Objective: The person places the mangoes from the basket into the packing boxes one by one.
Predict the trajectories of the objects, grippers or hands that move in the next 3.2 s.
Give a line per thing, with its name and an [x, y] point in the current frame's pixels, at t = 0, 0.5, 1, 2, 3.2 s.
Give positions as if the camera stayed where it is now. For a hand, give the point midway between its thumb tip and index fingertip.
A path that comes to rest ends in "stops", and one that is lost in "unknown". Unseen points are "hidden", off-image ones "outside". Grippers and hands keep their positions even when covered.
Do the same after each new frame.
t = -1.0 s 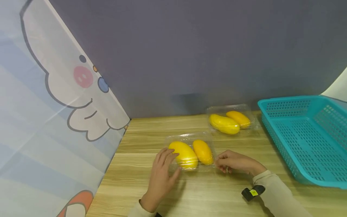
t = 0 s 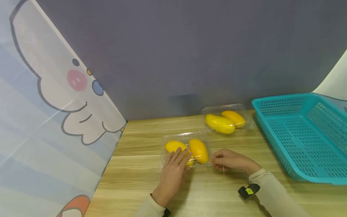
clear plastic box with two mangoes: [186, 151] [184, 146] [182, 143] [180, 136] [180, 127]
left hand: [191, 164] [187, 159] [185, 156] [182, 147] [181, 135]
right hand: [215, 168] [215, 164] [220, 173] [225, 180] [227, 184]

